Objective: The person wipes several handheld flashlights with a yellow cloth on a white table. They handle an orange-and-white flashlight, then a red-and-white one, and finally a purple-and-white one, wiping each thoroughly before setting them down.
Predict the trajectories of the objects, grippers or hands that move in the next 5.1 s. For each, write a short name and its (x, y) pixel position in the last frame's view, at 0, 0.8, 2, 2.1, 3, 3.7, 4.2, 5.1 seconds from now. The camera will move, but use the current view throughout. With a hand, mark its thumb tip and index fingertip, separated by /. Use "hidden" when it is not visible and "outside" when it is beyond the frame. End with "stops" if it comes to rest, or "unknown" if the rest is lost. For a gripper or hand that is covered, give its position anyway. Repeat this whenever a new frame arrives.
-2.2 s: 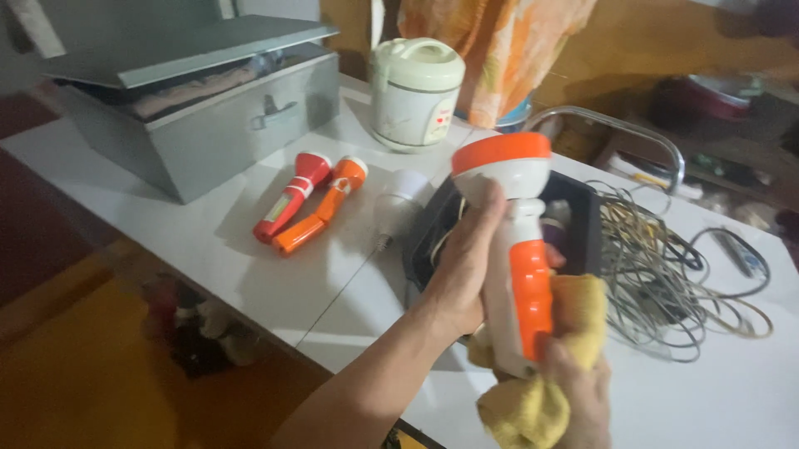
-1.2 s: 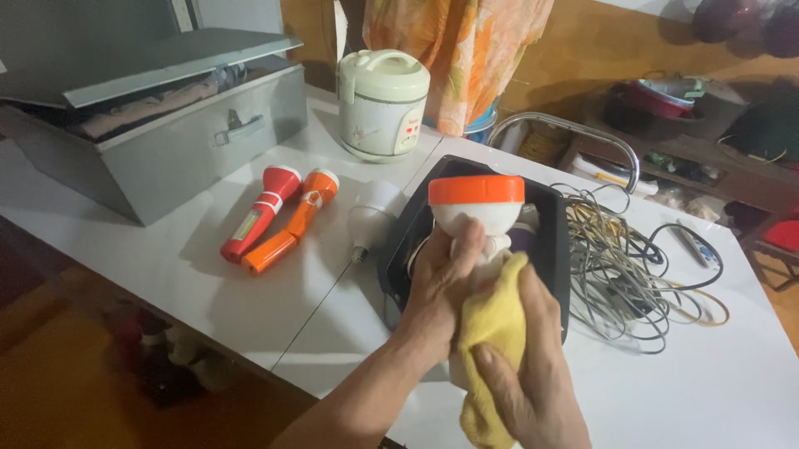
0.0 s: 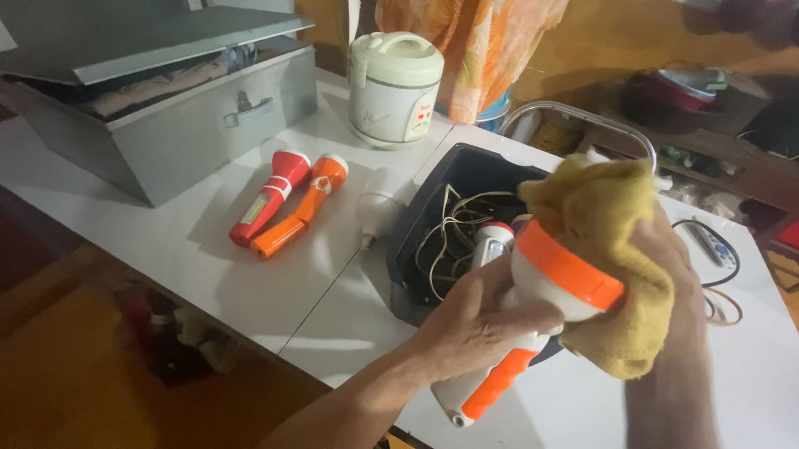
orange-and-white flashlight: (527, 318) (508, 244) (481, 242) (498, 244) (485, 243) (544, 332) (512, 370) (217, 164)
yellow cloth: (612, 256) (520, 337) (537, 349) (503, 338) (553, 345) (633, 324) (579, 264) (287, 240)
left hand: (562, 322)/(565, 272) (485, 200)/(497, 190) (454, 187)/(501, 213) (467, 191)/(512, 223) (457, 198)/(488, 203) (559, 340)/(569, 280) (546, 380)/(553, 289) (244, 145)/(254, 147)
right hand: (547, 291)/(555, 207) (507, 336)/(556, 275) (508, 366)/(563, 300) (487, 359)/(521, 288) (549, 351)/(582, 301) (634, 255)/(598, 228) (570, 237)/(518, 236) (287, 199)/(300, 187)

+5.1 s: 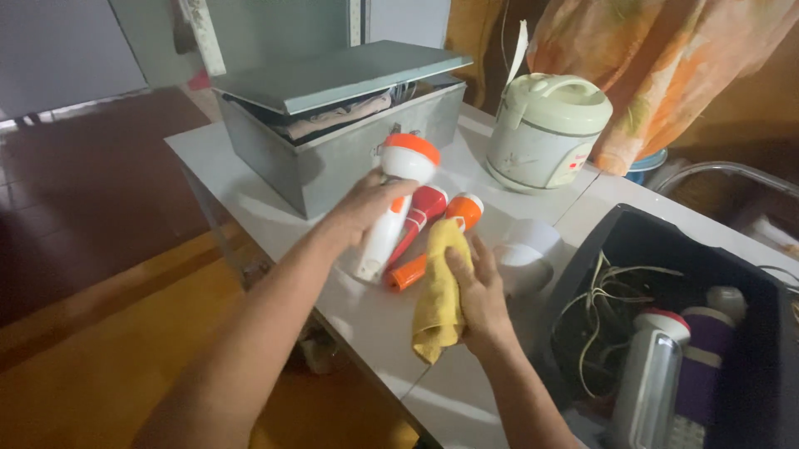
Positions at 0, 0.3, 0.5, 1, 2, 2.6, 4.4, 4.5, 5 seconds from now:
orange-and-white flashlight: (393, 203) (377, 189) (381, 188) (395, 187) (414, 183) (574, 266) stops
large white flashlight with red rim: (649, 380) (649, 380) (649, 380) (649, 380) (649, 380) (649, 380) (770, 415) (793, 400) outside
yellow cloth: (439, 289) (426, 276) (430, 270) (432, 260) (436, 258) (571, 387) outside outside outside
left hand: (417, 184)/(418, 184) (398, 181)/(387, 189) (400, 183)/(382, 184) (413, 185)/(402, 187) (432, 191)/(412, 184) (548, 180)/(545, 160) outside/(776, 407) outside outside
right hand: (453, 249)/(459, 233) (434, 240)/(471, 237) (439, 235)/(462, 234) (441, 228)/(450, 222) (444, 227)/(452, 223) (595, 379)/(560, 321) outside outside outside

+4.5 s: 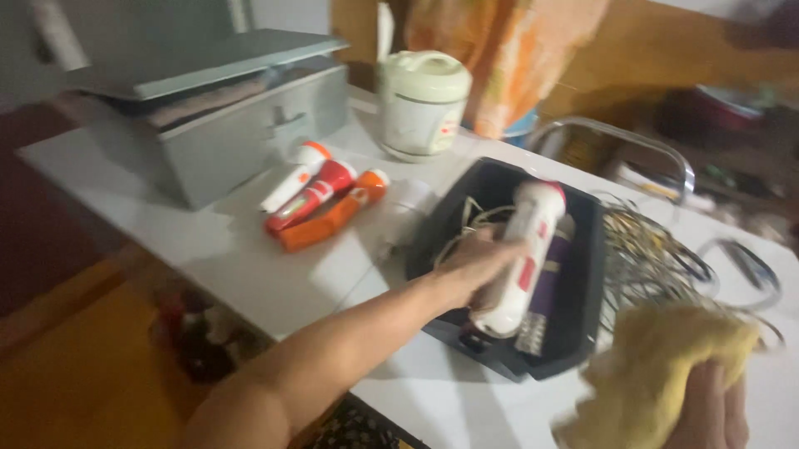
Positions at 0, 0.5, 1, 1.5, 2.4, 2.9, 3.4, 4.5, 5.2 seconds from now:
large white flashlight with red rim: (518, 259) (496, 294) (498, 250) (506, 294) (509, 291) (516, 342) (524, 327) (429, 233) (420, 274)
yellow cloth: (655, 372) (538, 260) (512, 318) (601, 252) (571, 317) (644, 302) (637, 270) (471, 355) (529, 361)
left hand: (531, 259)/(525, 255) (489, 261)/(513, 235) (484, 225)/(520, 227) (517, 262)/(530, 234) (524, 318)/(517, 233) (517, 377)/(522, 277) (529, 360)/(530, 264) (444, 237)/(418, 194) (383, 208)/(438, 232)
right hand: (725, 351)/(702, 314) (544, 225)/(582, 178) (511, 299)/(551, 236) (612, 230)/(616, 200) (581, 248)/(585, 234) (572, 283)/(563, 241) (691, 199)/(619, 176) (441, 372)/(485, 280) (505, 374)/(537, 319)

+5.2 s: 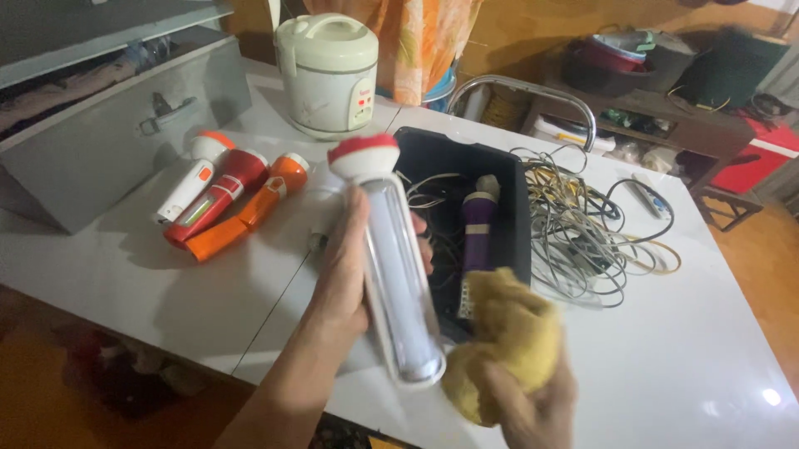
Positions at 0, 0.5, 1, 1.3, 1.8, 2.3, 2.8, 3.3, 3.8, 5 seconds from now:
large white flashlight with red rim: (392, 262) (432, 317) (434, 255) (443, 299) (433, 255) (429, 277) (450, 310) (457, 315) (462, 363) (459, 292)
yellow cloth: (506, 343) (440, 280) (439, 330) (477, 263) (473, 354) (512, 347) (502, 253) (506, 294) (538, 289) (501, 317)
left hand: (350, 193)/(411, 216) (388, 242)/(440, 228) (437, 251)/(429, 206) (415, 225)/(457, 210) (395, 199)/(417, 191) (401, 199)/(420, 196) (424, 227)/(457, 229) (440, 241)/(455, 232) (510, 340)/(515, 291) (467, 228)/(466, 213)
right hand: (482, 358)/(513, 300) (437, 265)/(452, 202) (423, 344)/(445, 265) (474, 234)/(502, 172) (434, 387)/(473, 283) (478, 371)/(517, 297) (502, 237)/(511, 189) (509, 286)/(527, 234) (539, 243)/(504, 233) (462, 340)/(521, 255)

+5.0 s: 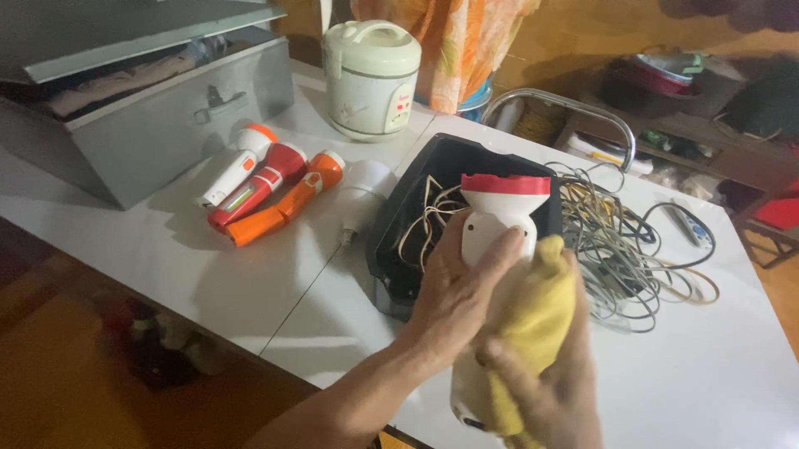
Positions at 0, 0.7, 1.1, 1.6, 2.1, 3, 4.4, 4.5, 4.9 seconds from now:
large white flashlight with red rim: (493, 297) (494, 281) (463, 272) (477, 306) (481, 283) (453, 261) (463, 265) (464, 263) (472, 318)
yellow cloth: (531, 327) (567, 329) (513, 340) (534, 256) (503, 272) (528, 355) (486, 325) (475, 307) (560, 264)
left hand: (508, 235)/(504, 222) (468, 186)/(502, 195) (444, 190)/(470, 194) (460, 223)/(489, 228) (486, 212)/(501, 233) (392, 189)/(459, 202) (472, 230)/(456, 195) (458, 211)/(470, 202) (489, 257)/(492, 242)
right hand: (491, 345)/(555, 269) (531, 379)/(519, 309) (455, 383)/(522, 290) (531, 251)/(537, 217) (481, 311)/(509, 253) (477, 374)/(552, 329) (465, 362)/(484, 304) (454, 350)/(464, 299) (590, 253)/(607, 218)

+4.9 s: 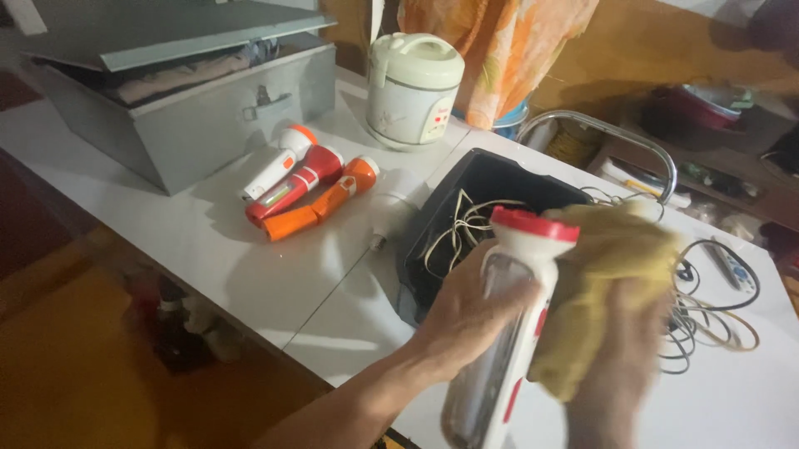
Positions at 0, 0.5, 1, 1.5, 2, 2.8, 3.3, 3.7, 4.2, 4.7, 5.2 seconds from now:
large white flashlight with red rim: (506, 334) (508, 356) (506, 338) (497, 293) (514, 285) (486, 277) (477, 270) (477, 246) (479, 271) (470, 260) (480, 269)
yellow cloth: (599, 287) (549, 265) (626, 285) (520, 331) (554, 347) (507, 292) (507, 283) (579, 333) (519, 386) (497, 305) (499, 332)
left hand: (530, 274)/(529, 258) (560, 382)/(560, 305) (564, 347)/(558, 274) (512, 235)/(522, 235) (509, 219)/(505, 199) (453, 207)/(524, 222) (449, 204)/(499, 204) (411, 192)/(480, 206) (441, 222)/(475, 206) (473, 223)/(493, 218) (458, 209)/(488, 211)
right hand: (634, 279)/(652, 244) (554, 313)/(536, 260) (593, 314)/(609, 282) (503, 376)/(523, 341) (498, 379)/(546, 290) (486, 342)/(510, 276) (502, 331)/(527, 270) (547, 344)/(584, 304) (562, 321)/(511, 309) (472, 356)/(497, 288) (484, 368)/(507, 312)

